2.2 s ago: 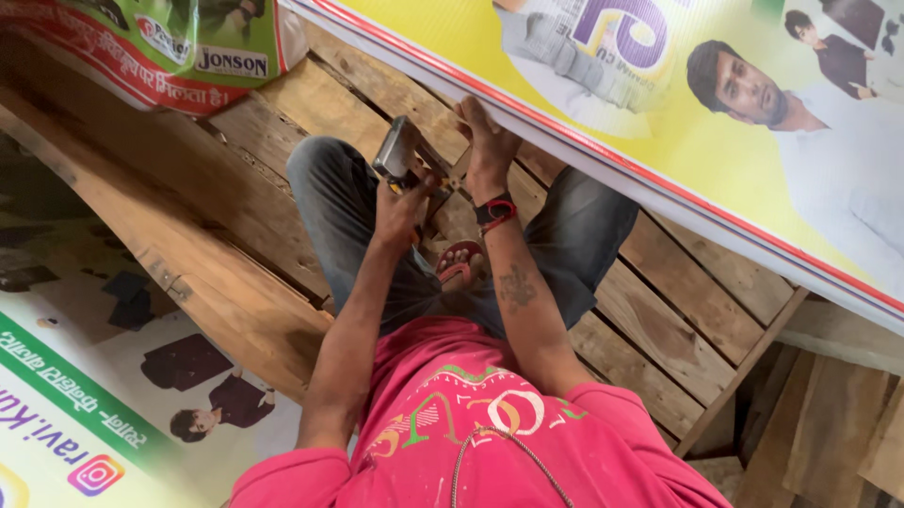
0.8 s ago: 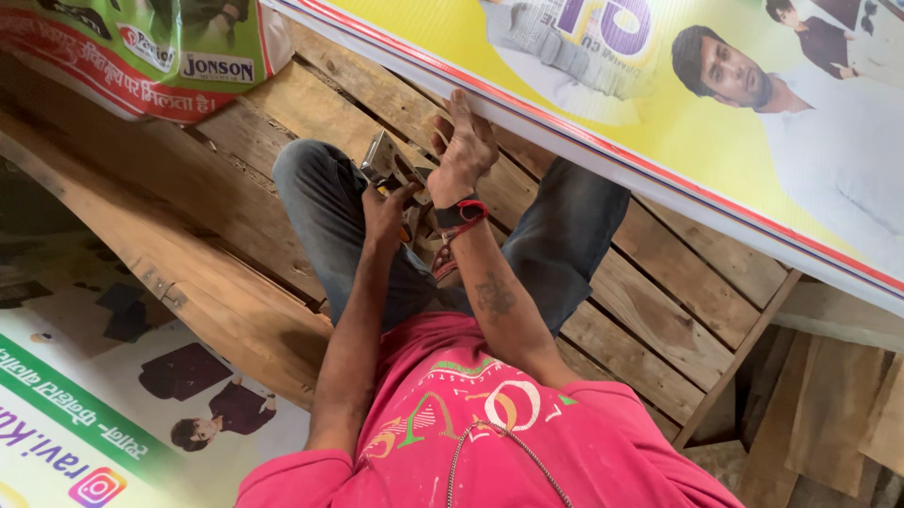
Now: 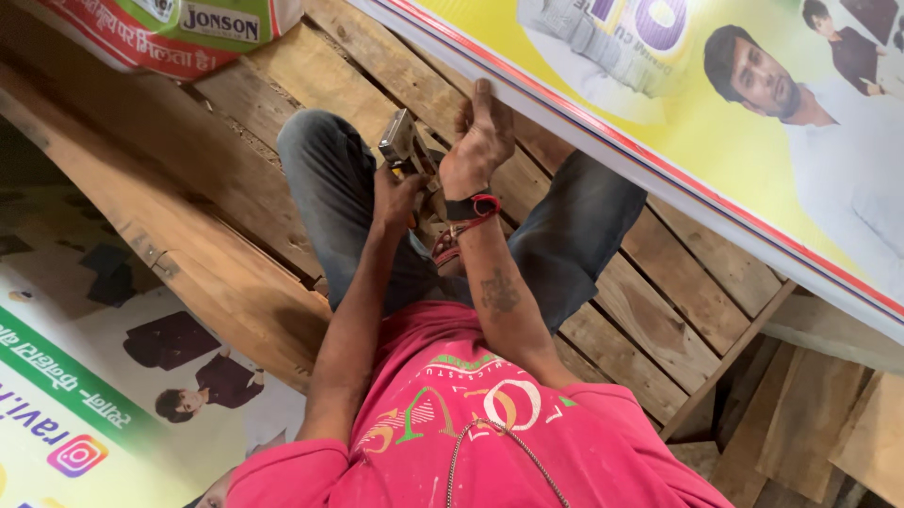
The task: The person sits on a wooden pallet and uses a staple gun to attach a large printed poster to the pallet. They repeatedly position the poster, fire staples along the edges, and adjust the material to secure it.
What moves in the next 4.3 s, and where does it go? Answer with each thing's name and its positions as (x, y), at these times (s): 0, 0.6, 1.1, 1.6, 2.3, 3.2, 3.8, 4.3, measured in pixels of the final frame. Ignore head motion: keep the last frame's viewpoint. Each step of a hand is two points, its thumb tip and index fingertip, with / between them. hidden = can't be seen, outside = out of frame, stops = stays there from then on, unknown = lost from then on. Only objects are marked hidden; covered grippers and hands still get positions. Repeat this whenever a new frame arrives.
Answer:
metal staple gun: (405, 145) (407, 144) (408, 144) (406, 142) (435, 125) (458, 111) (395, 143) (443, 134)
left hand: (428, 169)/(421, 150) (429, 173)/(422, 155) (427, 174)/(422, 153) (424, 172)/(418, 154) (431, 157)/(420, 117) (448, 155)/(444, 121) (383, 151)/(386, 129) (446, 171)/(437, 129)
right hand: (483, 84)/(488, 86) (485, 83)/(487, 105) (485, 84)/(487, 102) (485, 77)/(485, 103) (484, 72)/(493, 66) (482, 78)/(484, 70) (478, 73)/(471, 73) (480, 75)/(481, 73)

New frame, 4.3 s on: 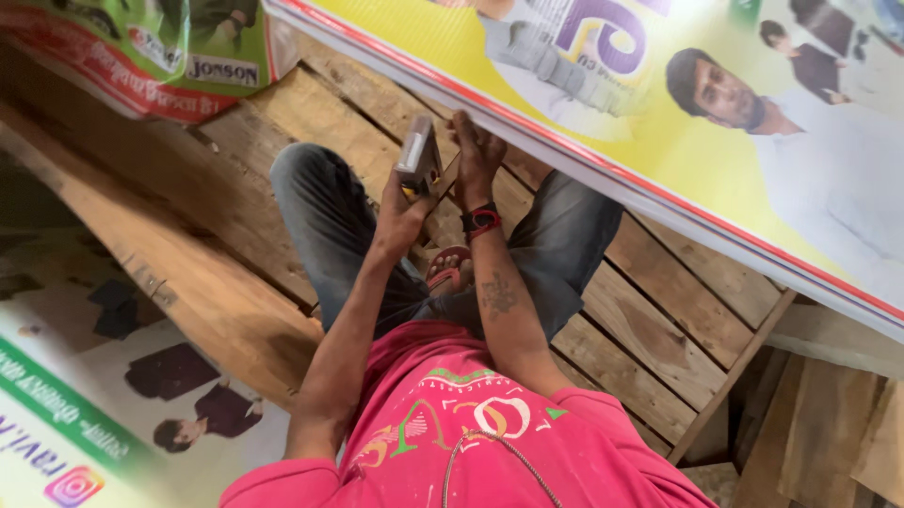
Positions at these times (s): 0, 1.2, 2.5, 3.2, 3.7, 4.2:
metal staple gun: (418, 155) (435, 138) (457, 195) (469, 202) stops
wooden-handled hammer: (409, 224) (409, 224) (409, 224) (411, 196) (423, 162) (437, 136)
left hand: (434, 195)/(423, 155) (450, 145)/(440, 138) (479, 216)/(473, 185) (430, 189)/(400, 202) (443, 169)/(424, 154) (454, 149)/(439, 135)
right hand: (458, 104)/(460, 102) (457, 107)/(470, 88) (483, 129)/(491, 119) (483, 132)/(488, 119) (479, 125)/(473, 108) (473, 128)/(469, 102)

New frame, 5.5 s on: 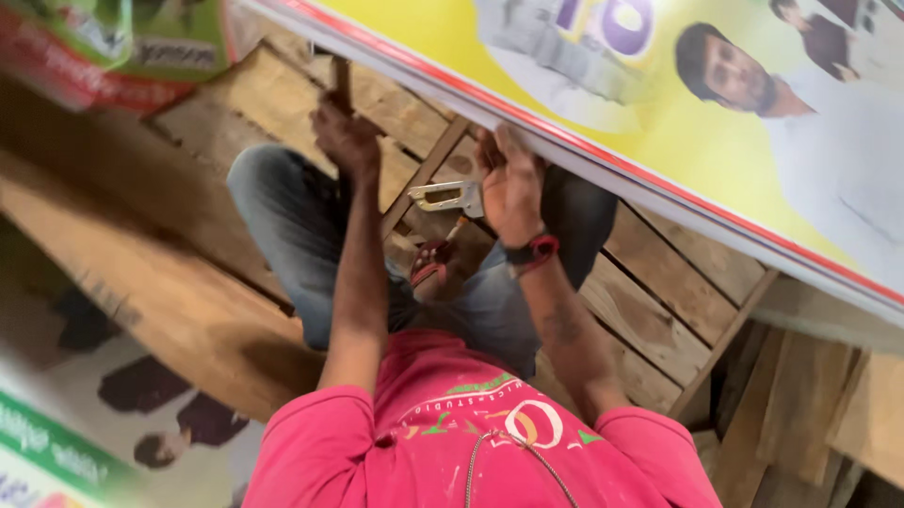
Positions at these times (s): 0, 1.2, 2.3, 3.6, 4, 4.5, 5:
wooden-handled hammer: (340, 85) (360, 167) stops
large yellow printed poster board: (675, 85) (696, 115) (662, 108) (665, 108) stops
left hand: (354, 109)/(323, 81) (467, 78)/(476, 60) (486, 123)/(476, 125) (477, 117)/(477, 129) (493, 122)/(482, 131) stops
right hand: (505, 135)/(505, 125) (582, 132)/(577, 126) (559, 168)/(567, 167) (524, 149)/(530, 146) (525, 148)/(526, 157) (523, 149)/(515, 152) (511, 130)/(501, 138)

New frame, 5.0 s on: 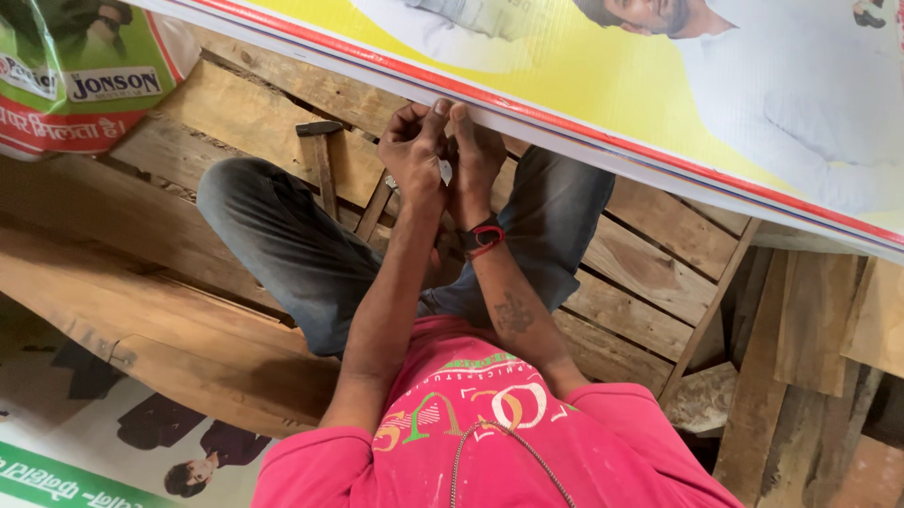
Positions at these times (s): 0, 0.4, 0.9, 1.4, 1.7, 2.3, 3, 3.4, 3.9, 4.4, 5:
metal staple gun: (444, 172) (444, 172) (414, 179) (419, 158) (391, 162) (425, 145) (422, 142) (412, 137) (405, 169) (406, 182) (403, 180)
large yellow printed poster board: (616, 65) (616, 70) (603, 51) (609, 31) (603, 39) (602, 49) (601, 56) (598, 51) (601, 46) (595, 41) outside
left hand: (440, 102)/(432, 109) (432, 112)/(427, 118) (440, 173)/(423, 152) (439, 173)/(428, 173) (409, 198)/(399, 157) (415, 199)/(411, 142) (435, 158)/(414, 150) (428, 144)/(409, 152) (422, 189)/(401, 165) (429, 155)/(407, 137) (320, 162)/(325, 162)
right hand: (463, 107)/(457, 117) (456, 102)/(453, 115) (451, 110)/(460, 101) (460, 105)/(465, 115) (458, 117)/(472, 104) (455, 114)/(462, 131) (450, 115)/(453, 107) (444, 110)/(451, 98) (452, 111)/(459, 103) (442, 118)/(456, 100) (481, 18)/(485, 10)

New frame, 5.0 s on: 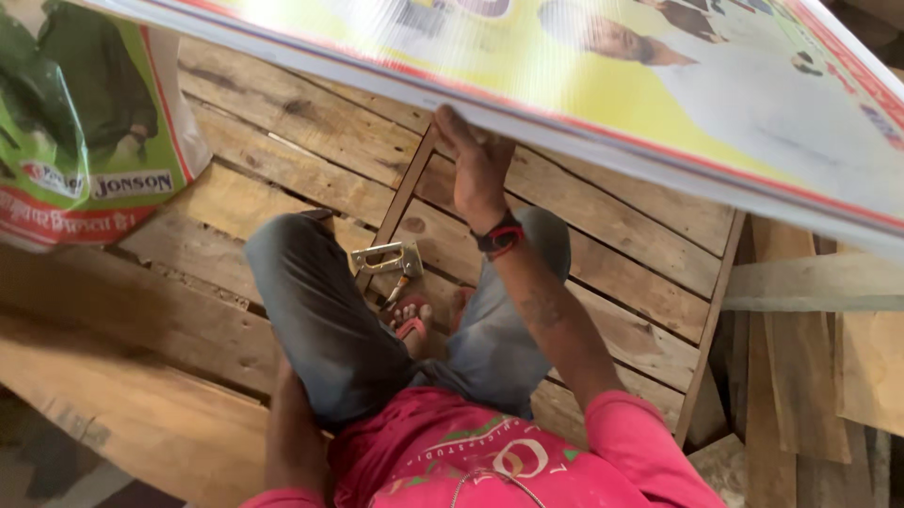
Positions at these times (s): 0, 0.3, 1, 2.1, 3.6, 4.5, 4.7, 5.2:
metal staple gun: (387, 261) (387, 261) (387, 261) (387, 261) (387, 261) (389, 255) (382, 249) (304, 206)
wooden-handled hammer: (322, 216) (336, 188) (366, 131) (387, 96) (291, 246) (292, 272) stops
large yellow printed poster board: (586, 68) (607, 47) (650, 8) (639, 26) (606, 110) (607, 110) (602, 127) (545, 140)
left hand: (314, 244)/(318, 245) (347, 243)/(351, 249) (342, 152)/(324, 132) (376, 160)/(354, 139) (315, 261)/(295, 246) (402, 281)/(390, 250) (401, 276)/(393, 246) (318, 231)/(308, 213)
right hand: (449, 116)/(453, 111) (460, 84)/(457, 83) (497, 21)/(489, 53) (502, 44)/(501, 82) (484, 103)/(470, 105) (488, 126)/(473, 137) (467, 147)/(453, 149) (436, 184)/(425, 187)

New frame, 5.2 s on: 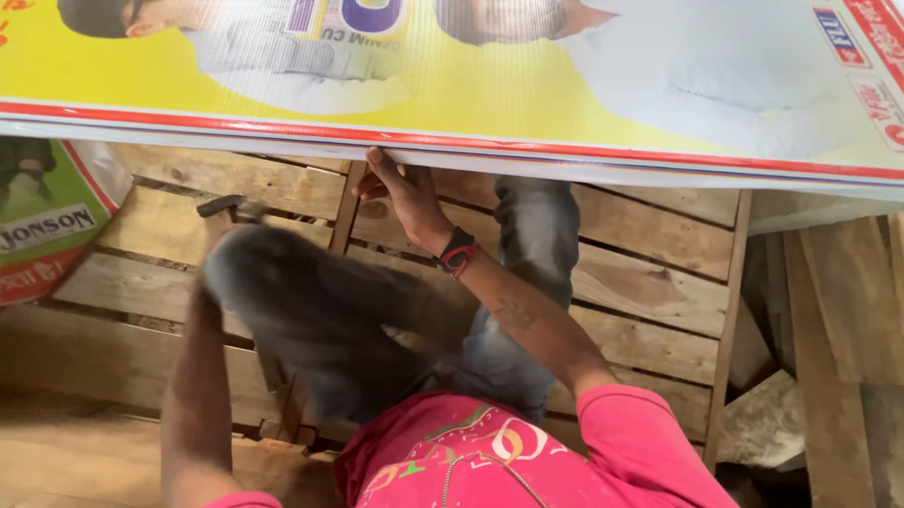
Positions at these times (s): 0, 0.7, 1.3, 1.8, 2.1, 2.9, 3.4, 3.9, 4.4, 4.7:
metal staple gun: (249, 213) (287, 190) (335, 215) (364, 228) (357, 232) (358, 234) (359, 231) (386, 204) (378, 201) (378, 199)
large yellow printed poster board: (494, 73) (457, 88) (468, 94) (470, 90) (468, 89) (473, 87) (461, 70) (453, 70) (443, 74) (446, 78)
left hand: (269, 237)/(255, 219) (296, 225)/(282, 193) (356, 239)/(340, 219) (378, 258)/(366, 230) (373, 260)/(360, 235) (376, 262)/(364, 240) (376, 259)/(366, 235) (386, 262)/(366, 204) (384, 245)/(362, 193) (393, 228)/(371, 201)
right hand: (373, 155)/(365, 162) (333, 143)/(325, 150) (448, 175)/(448, 178) (435, 174)/(435, 175) (414, 174)/(419, 175) (419, 177)/(426, 179) (414, 159)/(423, 154) (405, 158)/(407, 168) (400, 165)/(395, 159) (401, 166)/(397, 158)

